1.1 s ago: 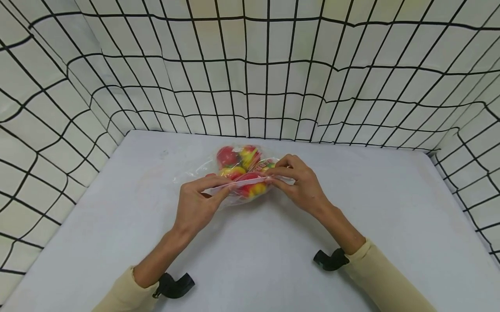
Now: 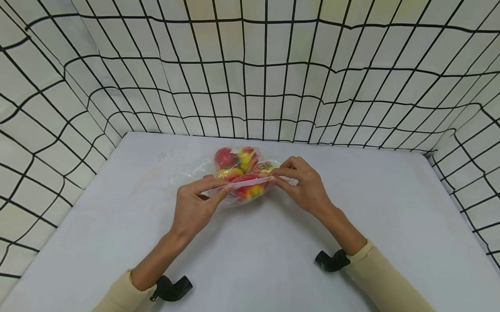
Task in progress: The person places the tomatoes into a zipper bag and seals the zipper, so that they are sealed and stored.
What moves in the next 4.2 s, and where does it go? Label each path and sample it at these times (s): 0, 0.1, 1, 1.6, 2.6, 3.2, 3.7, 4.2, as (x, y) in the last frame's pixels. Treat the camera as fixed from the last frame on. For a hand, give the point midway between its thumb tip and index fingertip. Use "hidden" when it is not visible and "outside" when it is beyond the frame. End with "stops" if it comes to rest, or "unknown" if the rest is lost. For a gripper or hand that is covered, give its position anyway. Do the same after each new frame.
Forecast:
left hand: (220, 186) (220, 186) (220, 187) (218, 186) (215, 185) (214, 187) (214, 188) (229, 194)
right hand: (262, 179) (262, 179) (266, 179) (269, 178) (275, 174) (282, 170) (286, 166) (288, 161)

